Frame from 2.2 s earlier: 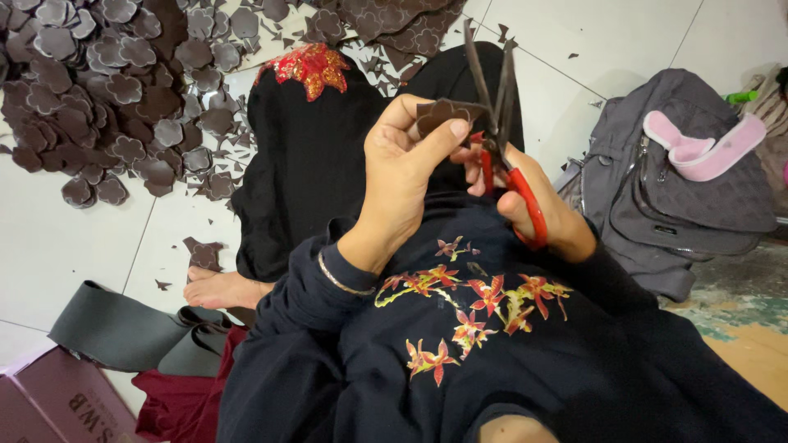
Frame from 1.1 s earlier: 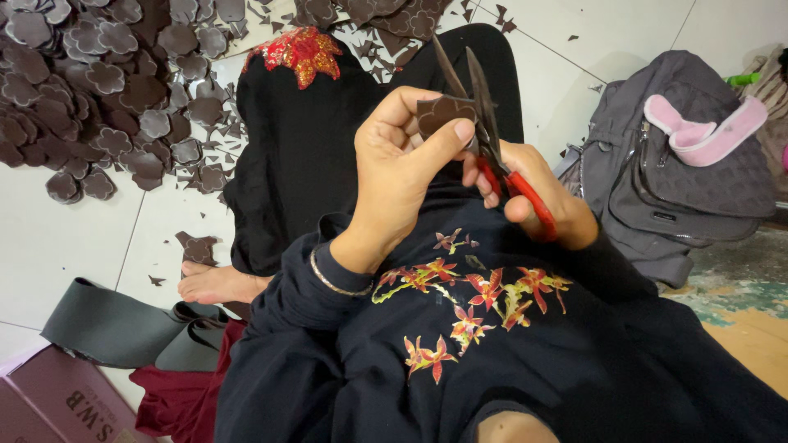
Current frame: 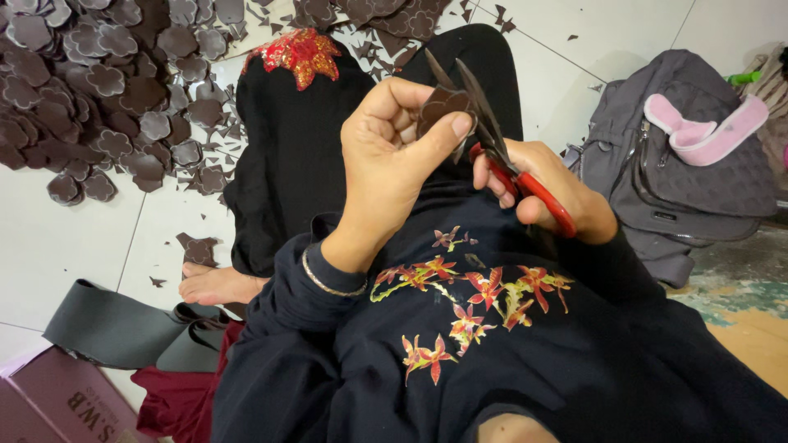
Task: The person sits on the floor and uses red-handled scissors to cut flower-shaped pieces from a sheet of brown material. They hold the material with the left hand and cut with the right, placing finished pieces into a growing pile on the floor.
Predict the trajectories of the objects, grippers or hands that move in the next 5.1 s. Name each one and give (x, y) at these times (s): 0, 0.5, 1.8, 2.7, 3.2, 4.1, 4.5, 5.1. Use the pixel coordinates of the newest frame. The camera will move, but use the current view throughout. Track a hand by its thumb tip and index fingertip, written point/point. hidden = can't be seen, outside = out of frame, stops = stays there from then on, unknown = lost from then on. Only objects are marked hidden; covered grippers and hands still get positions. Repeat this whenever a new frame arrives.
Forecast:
red-handled scissors: (504, 160) (504, 162) (511, 137) (510, 153) (506, 158) (511, 155) (546, 106) (530, 120)
small brown flower piece: (445, 112) (448, 110) (439, 102) (452, 110) (454, 112) (457, 112) (474, 127) (453, 103)
left hand: (458, 117)/(442, 105) (461, 117)/(448, 103) (457, 112)/(458, 91) (463, 114)/(458, 116) (466, 116)/(458, 125) (470, 119)/(461, 116) (485, 139)/(482, 122) (467, 115)/(467, 97)
right hand: (537, 214)/(485, 183) (544, 209)/(493, 190) (535, 202)/(484, 154) (543, 211)/(485, 172) (544, 211)/(500, 187) (533, 205)/(501, 183) (504, 138)/(505, 130) (511, 154)/(497, 130)

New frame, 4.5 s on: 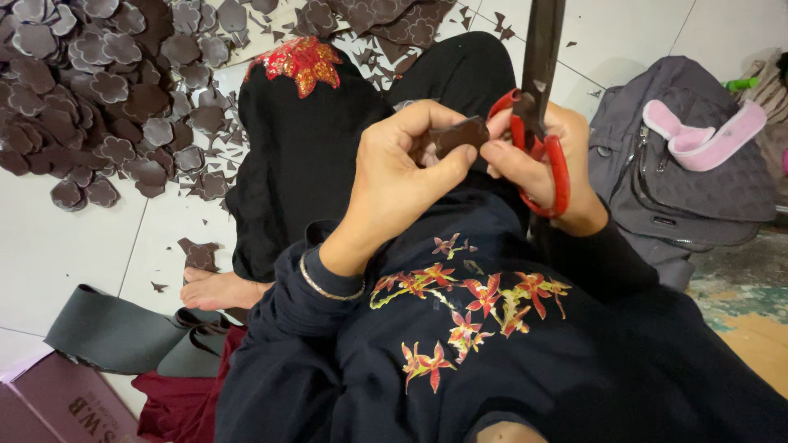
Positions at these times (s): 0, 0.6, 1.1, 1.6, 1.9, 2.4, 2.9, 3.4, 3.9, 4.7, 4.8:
red-handled scissors: (531, 113) (516, 128) (499, 155) (498, 167) (504, 170) (507, 177) (514, 176) (523, 168) (518, 166) (484, 131) (477, 128)
small brown flower piece: (459, 137) (437, 114) (436, 105) (455, 129) (457, 138) (459, 144) (458, 145) (452, 139) (450, 128) (388, 90) (289, 57)
left hand: (470, 149)/(466, 132) (451, 125)/(450, 107) (438, 115)/(437, 113) (459, 141)/(458, 137) (462, 148)/(460, 144) (472, 149)/(472, 153) (469, 150)/(464, 150) (467, 144)/(457, 138) (463, 137)/(456, 138) (389, 96)/(391, 83) (283, 62)/(287, 50)
right hand: (489, 147)/(491, 138) (498, 162)/(484, 138) (504, 204)/(470, 152) (523, 225)/(462, 161) (530, 223)/(469, 170) (545, 230)/(473, 185) (548, 226)/(490, 190) (567, 223)/(520, 194) (559, 218)/(519, 198) (507, 165)/(477, 174) (495, 145)/(469, 168)

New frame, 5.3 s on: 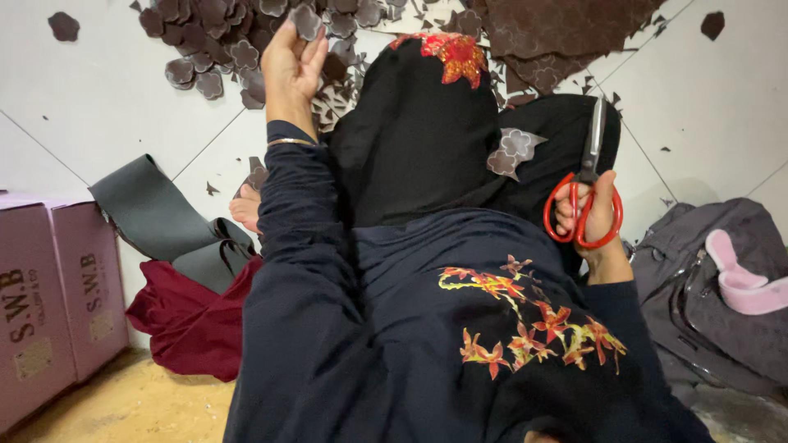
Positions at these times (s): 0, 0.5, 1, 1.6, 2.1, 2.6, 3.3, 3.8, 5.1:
red-handled scissors: (589, 170) (589, 166) (590, 165) (591, 163) (589, 163) (574, 171) (569, 173) (572, 173) (610, 154)
brown piece with several flower outlines: (513, 151) (513, 151) (513, 151) (513, 151) (513, 151) (520, 152) (534, 171) (537, 169) (582, 134)
left hand: outside (281, 3)/outside outside (204, 12)/outside (530, 103)/(543, 68) (519, 136)/(523, 126) (495, 88)/(505, 62) (420, 51)/(423, 12) (541, 152)/(553, 139)
right hand: (617, 175)/(563, 199) (618, 168)/(565, 196) (616, 164)/(566, 194) (616, 161)/(566, 193) (611, 163)/(564, 194) (588, 175)/(547, 200) (545, 192)/(549, 206) (544, 195)/(552, 209) (562, 177)/(574, 169)

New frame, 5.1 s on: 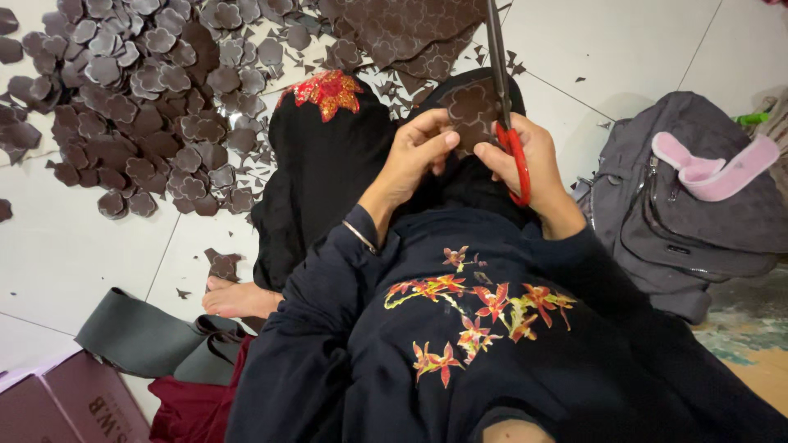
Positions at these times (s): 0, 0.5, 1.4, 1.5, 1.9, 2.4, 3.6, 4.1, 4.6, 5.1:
red-handled scissors: (505, 116) (516, 105) (475, 148) (474, 146) (484, 140) (484, 138) (482, 135) (481, 128) (483, 134) (484, 136)
brown piece with several flower outlines: (472, 113) (455, 137) (429, 91) (429, 92) (436, 100) (439, 106) (436, 101) (435, 95) (438, 103) (437, 102)
left hand: (454, 136)/(461, 121) (462, 149)/(460, 144) (426, 105)/(427, 90) (430, 107)/(424, 81) (437, 116)/(430, 83) (439, 122)/(436, 90) (438, 118)/(434, 86) stops
right hand: (479, 148)/(486, 138) (485, 128)/(492, 123) (465, 174)/(463, 169) (465, 173)/(464, 168) (480, 159)/(464, 163) (481, 156)/(465, 160) (478, 153)/(466, 159) (484, 147)/(468, 154) (491, 158)/(472, 165) (490, 156)/(478, 168)

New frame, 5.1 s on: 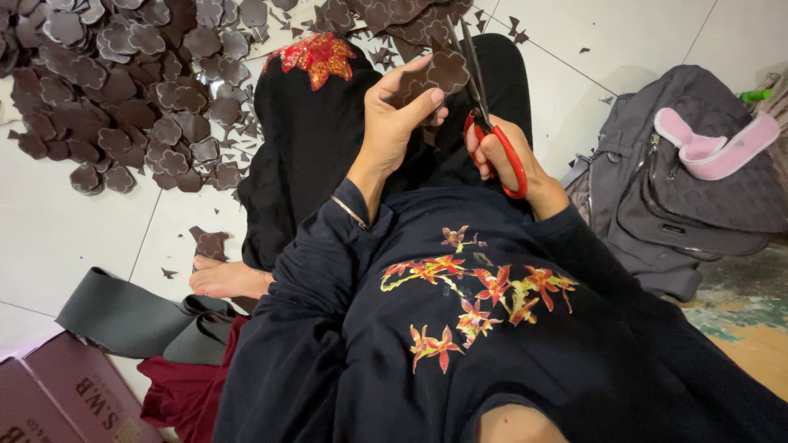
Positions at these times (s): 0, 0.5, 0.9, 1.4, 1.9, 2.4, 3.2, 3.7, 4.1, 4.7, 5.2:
red-handled scissors: (483, 116) (486, 117) (483, 116) (482, 116) (480, 114) (498, 111) (487, 130) (486, 122) (471, 125) (462, 121) (461, 120)
brown piece with several flower outlines: (433, 78) (433, 76) (433, 77) (433, 75) (433, 74) (432, 80) (426, 72) (413, 63) stops
left hand: (438, 92)/(432, 57) (437, 91)/(431, 56) (437, 92)/(431, 56) (437, 91)/(433, 55) (437, 91)/(432, 54) (432, 93)/(433, 52) (425, 80)/(418, 62) (406, 66)/(401, 51) (433, 83)/(400, 40) stops
right hand: (488, 137)/(475, 149) (485, 139)/(467, 139) (485, 142)/(464, 139) (490, 142)/(469, 144) (486, 143)/(471, 148) (492, 127)/(482, 136) (484, 159)/(472, 147) (487, 143)/(464, 141) (465, 150)/(454, 143) (459, 146)/(446, 140) (459, 141)/(444, 142)

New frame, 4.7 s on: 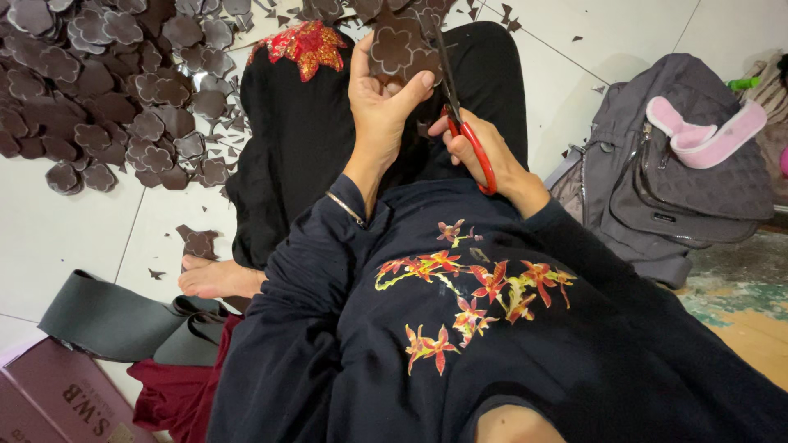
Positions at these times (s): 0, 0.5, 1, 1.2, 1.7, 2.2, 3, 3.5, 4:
red-handled scissors: (454, 113) (453, 112) (452, 111) (453, 111) (463, 111) (483, 106) (468, 111) stops
brown piece with several flower outlines: (404, 48) (402, 48) (404, 50) (404, 50) (405, 45) (405, 43) (424, 46) stops
left hand: (426, 76)/(390, 31) (424, 76)/(388, 32) (424, 73)/(391, 33) (424, 73)/(391, 33) (424, 74)/(386, 29) (418, 70)/(402, 44) (431, 77)/(411, 42) (432, 75)/(406, 38) (430, 75)/(406, 36)
right hand: (452, 139)/(437, 133) (451, 134)/(436, 135) (461, 137)/(442, 141) (462, 139)/(443, 142) (469, 136)/(460, 146) (479, 130)/(473, 137) (465, 148)/(455, 129) (470, 144)/(451, 136) (471, 144)/(458, 141)

